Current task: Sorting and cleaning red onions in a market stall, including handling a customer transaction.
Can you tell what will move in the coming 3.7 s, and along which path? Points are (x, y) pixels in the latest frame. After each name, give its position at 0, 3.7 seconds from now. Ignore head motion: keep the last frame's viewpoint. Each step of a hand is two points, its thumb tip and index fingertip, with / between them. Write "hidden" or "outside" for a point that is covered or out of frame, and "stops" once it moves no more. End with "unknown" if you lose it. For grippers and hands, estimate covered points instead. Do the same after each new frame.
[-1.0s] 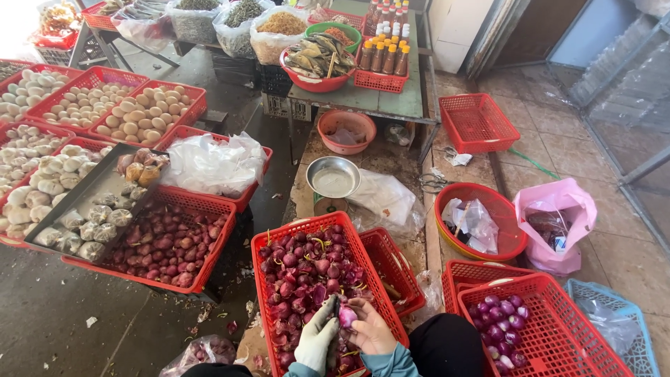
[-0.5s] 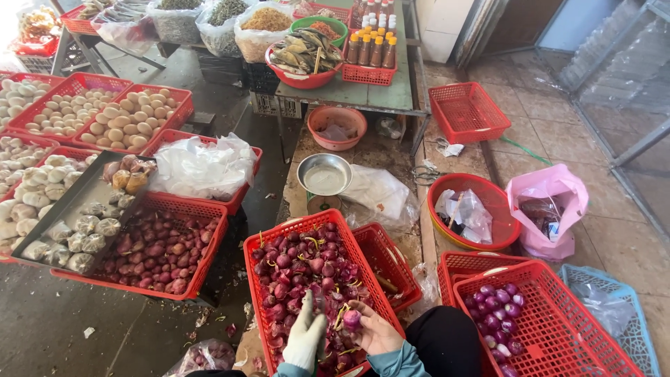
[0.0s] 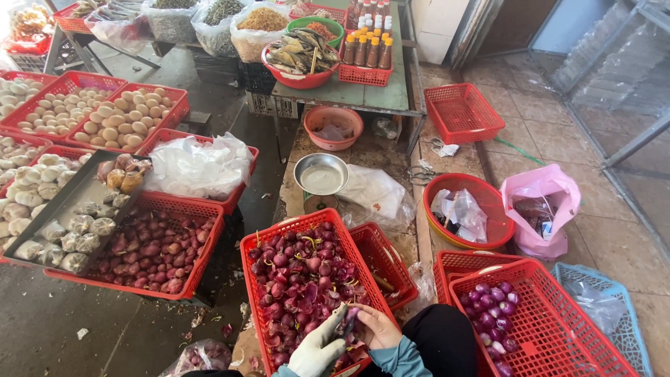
right hand: (361, 313)/(351, 304) outside/(478, 368)

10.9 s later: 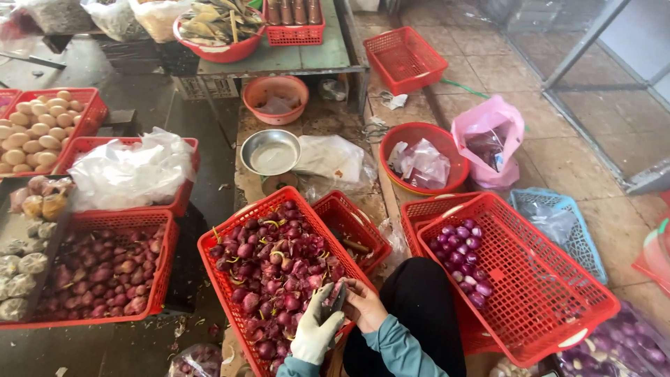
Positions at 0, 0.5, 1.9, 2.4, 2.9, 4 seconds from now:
green-handled knife: (338, 302) (327, 323) (336, 292) (324, 323) (312, 305) (325, 297)
red onion with skin: (344, 292) (340, 293) (341, 287) (336, 289) (332, 290) (337, 281)
left hand: (338, 317)/(329, 287) (325, 298)/(328, 292) (336, 306)/(331, 284) (322, 294)/(324, 287) (312, 295)/(306, 274) (331, 314)/(321, 277)
right hand: (346, 291)/(342, 280) (345, 291)/(340, 288) (344, 288)/(342, 275) (339, 289)/(330, 279) (340, 287)/(328, 276) (342, 277)/(337, 269)

